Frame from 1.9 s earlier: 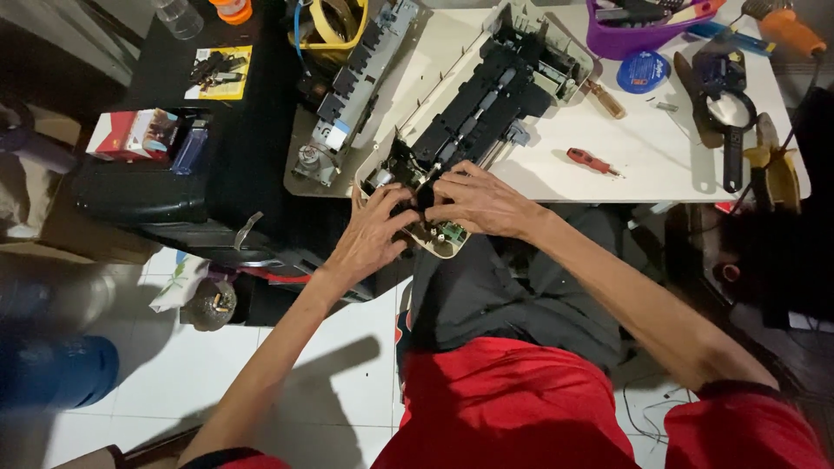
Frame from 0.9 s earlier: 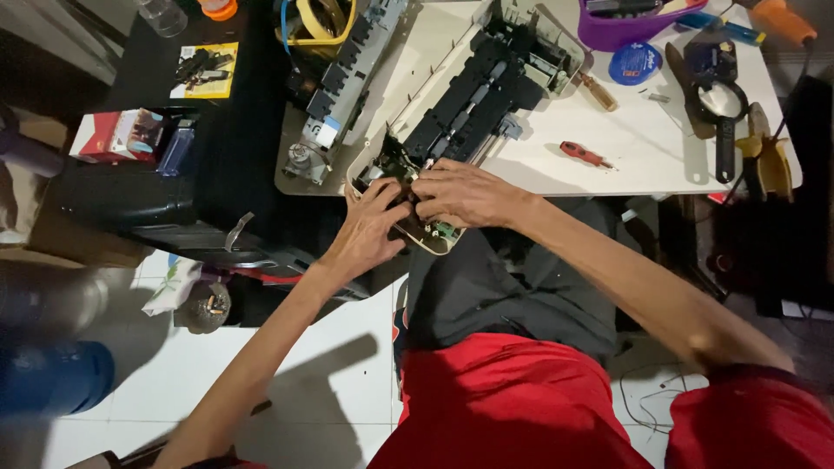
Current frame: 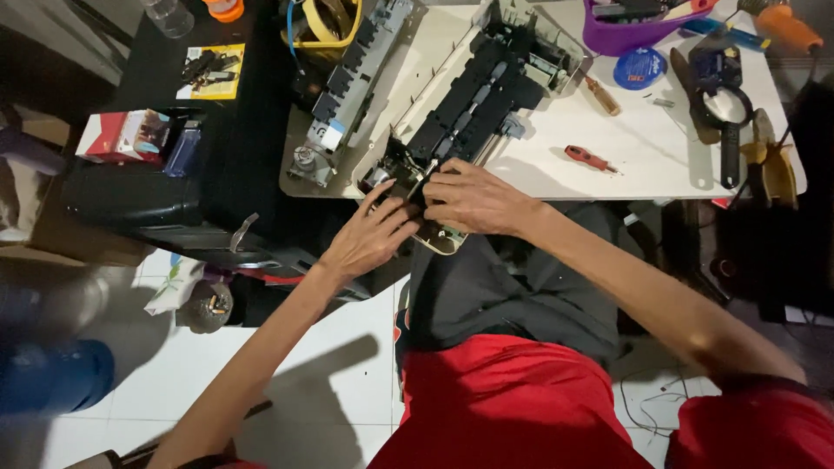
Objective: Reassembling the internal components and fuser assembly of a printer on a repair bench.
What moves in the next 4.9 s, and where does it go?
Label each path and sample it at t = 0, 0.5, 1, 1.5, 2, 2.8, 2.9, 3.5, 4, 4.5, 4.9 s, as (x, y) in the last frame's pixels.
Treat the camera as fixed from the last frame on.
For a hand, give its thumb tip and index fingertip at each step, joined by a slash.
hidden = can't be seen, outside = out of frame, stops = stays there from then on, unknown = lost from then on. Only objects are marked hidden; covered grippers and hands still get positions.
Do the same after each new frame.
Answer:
small black plastic printer part: (417, 199) (415, 203) (419, 199) (440, 193) (445, 195) (422, 200) (418, 199) stops
left hand: (412, 224)/(411, 227) (411, 227)/(418, 223) (407, 230)/(418, 224) (443, 212)/(431, 185) (442, 206)/(439, 189) (405, 242)/(408, 214) (402, 238)/(409, 216) (410, 235)/(413, 221) stops
right hand: (432, 216)/(431, 215) (430, 216)/(439, 215) (432, 213)/(432, 212) (464, 194)/(460, 177) (468, 195)/(460, 184) (438, 216)/(430, 214) (430, 216)/(425, 214) (424, 215)/(430, 214) (423, 222)/(431, 211) (418, 221)/(421, 209) (427, 218)/(426, 211)

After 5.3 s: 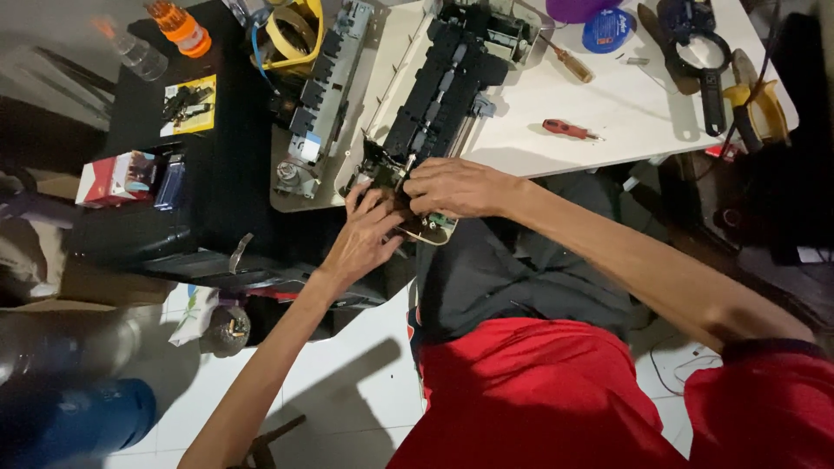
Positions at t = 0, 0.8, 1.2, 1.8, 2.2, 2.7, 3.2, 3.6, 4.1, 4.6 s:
small black plastic printer part: (403, 198) (408, 190) (416, 192) (424, 190) (421, 187) (416, 189) (408, 194) stops
left hand: (404, 230)/(405, 222) (403, 231)/(401, 216) (411, 227)/(394, 187) (427, 201)/(413, 184) (424, 197)/(412, 184) (403, 194)/(405, 178) (392, 233)/(395, 209) (387, 232)/(394, 210) stops
right hand: (416, 215)/(417, 210) (428, 209)/(414, 207) (444, 198)/(440, 180) (451, 190)/(447, 179) (450, 189)/(446, 179) (436, 180)/(424, 174) (417, 182)/(412, 180) (420, 187)/(417, 183) stops

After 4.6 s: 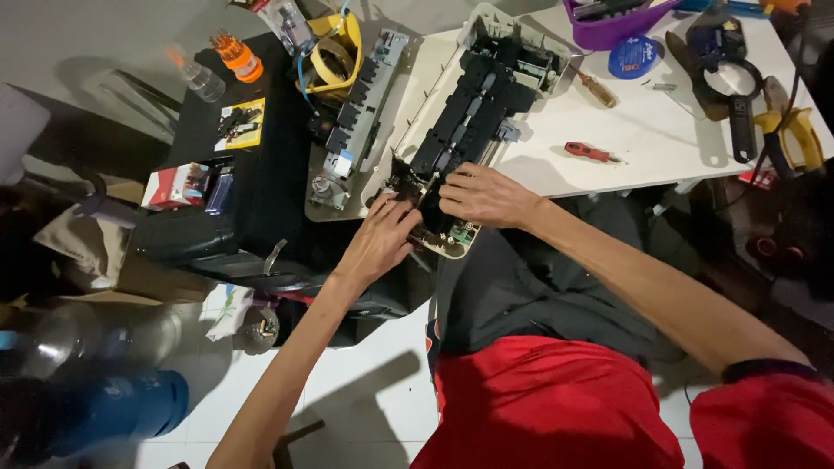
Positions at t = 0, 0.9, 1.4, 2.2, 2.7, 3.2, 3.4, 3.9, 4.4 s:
small black plastic printer part: (433, 211) (433, 207) (430, 207) (428, 204) (427, 208) (428, 213) (427, 213) (426, 210) (448, 198)
left hand: (411, 241)/(420, 219) (415, 222)/(411, 197) (400, 235)/(403, 209) (403, 235)/(399, 212) (445, 249)/(409, 211) (445, 250)/(407, 218) (444, 249)/(405, 219) (447, 249)/(414, 207) (462, 219)/(426, 191)
right hand: (448, 207)/(444, 202) (449, 198)/(449, 191) (444, 197)/(441, 187) (445, 204)/(440, 187) (437, 203)/(441, 200) (447, 207)/(445, 203) (447, 208)/(444, 204) (450, 208)/(443, 198) (478, 185)/(475, 174)

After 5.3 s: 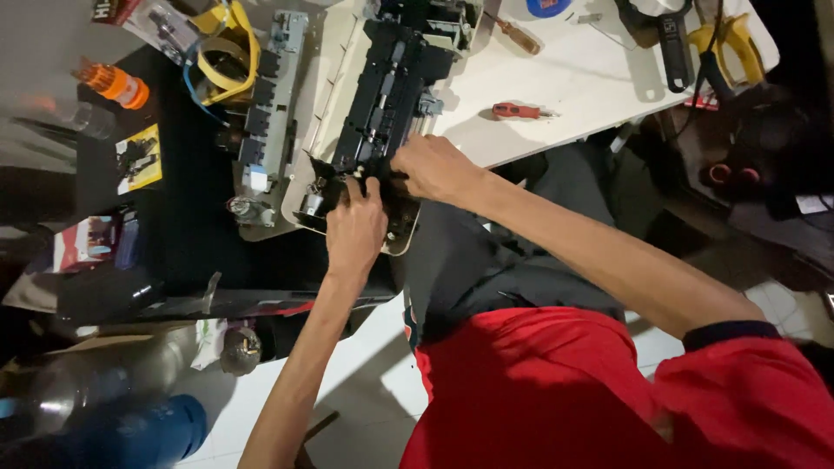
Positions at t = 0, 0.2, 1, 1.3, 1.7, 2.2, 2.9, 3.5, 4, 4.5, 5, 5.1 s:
beige printer chassis with black roller assembly: (383, 104) (385, 103) (384, 102) (384, 101) (392, 105) (388, 107) (376, 111) (361, 104) (377, 96) stops
small black plastic printer part: (388, 189) (388, 188) (384, 189) (373, 200) (356, 218) (355, 218) (353, 216) (357, 206) (365, 196) stops
left hand: (370, 206)/(366, 184) (376, 210)/(370, 185) (383, 202)/(380, 186) (362, 207)/(351, 201) (387, 270)/(352, 215) (359, 254)/(346, 214) (353, 241)/(349, 220) (340, 250)/(279, 234) (351, 238)/(337, 232) (344, 228)/(346, 229) stops
right hand: (402, 173)/(418, 180) (399, 177)/(421, 183) (399, 176)/(394, 171) (380, 206)/(364, 184) (374, 203)/(356, 204) (358, 223)/(366, 221) (359, 217)/(371, 215) (387, 212)/(372, 192) (364, 231)/(377, 169) (361, 229)/(383, 172) (365, 224)/(378, 171) (365, 222)/(376, 170)

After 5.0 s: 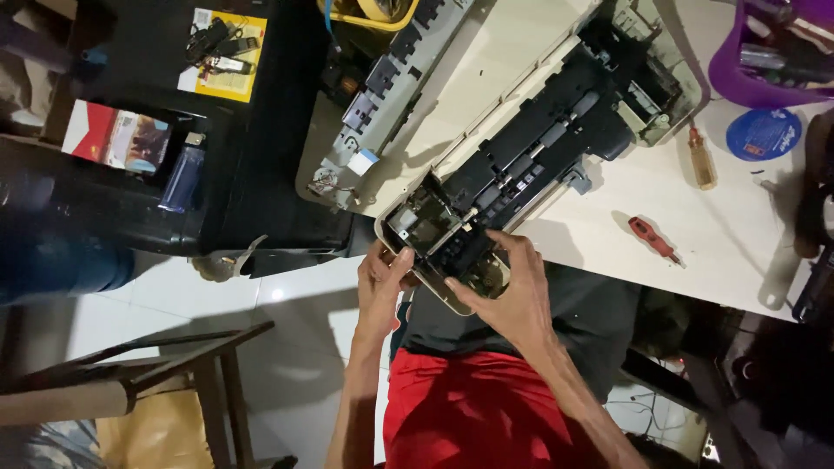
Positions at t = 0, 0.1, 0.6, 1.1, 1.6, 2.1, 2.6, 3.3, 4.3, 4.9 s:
small black plastic printer part: (467, 253) (466, 252) (455, 254) (449, 254) (441, 259) (449, 251) (447, 252) (463, 249) stops
left hand: (410, 250)/(407, 236) (407, 251)/(402, 236) (445, 270)/(413, 237) (440, 269)/(415, 238) (434, 272)/(404, 235) (435, 270)/(402, 225) (436, 267)/(401, 226) (438, 265)/(434, 241) (441, 236)/(439, 234) (449, 232)/(441, 233)
right hand: (451, 283)/(489, 231) (452, 282)/(490, 231) (462, 285)/(465, 249) (471, 279)/(457, 278) (452, 291)/(443, 282) (487, 281)/(451, 269) (472, 277)/(454, 271) (490, 258)/(481, 240) (485, 240)/(495, 245) (489, 251)/(483, 242)

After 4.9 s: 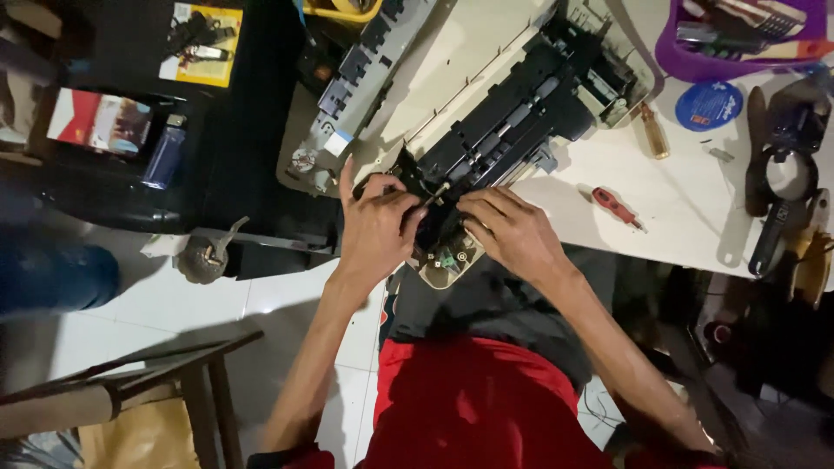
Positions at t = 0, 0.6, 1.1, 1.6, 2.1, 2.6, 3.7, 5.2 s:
beige printer chassis with black roller assembly: (499, 134) (502, 129) (506, 130) (507, 132) (512, 146) (511, 143) (509, 145) (522, 138)
small black plastic printer part: (440, 221) (439, 219) (437, 227) (430, 227) (416, 236) (417, 235) (421, 233) (469, 217)
left hand: (424, 204)/(417, 207) (413, 206)/(426, 198) (404, 244)/(346, 220) (417, 255)/(385, 224) (408, 254)/(381, 223) (409, 255)/(380, 222) (404, 245)/(370, 211) (459, 225)/(459, 226)
right hand: (462, 219)/(456, 210) (469, 225)/(467, 198) (432, 256)/(448, 212) (434, 254)/(436, 254) (440, 249)/(432, 249) (444, 254)/(433, 251) (443, 260)/(428, 245) (484, 221)/(484, 203)

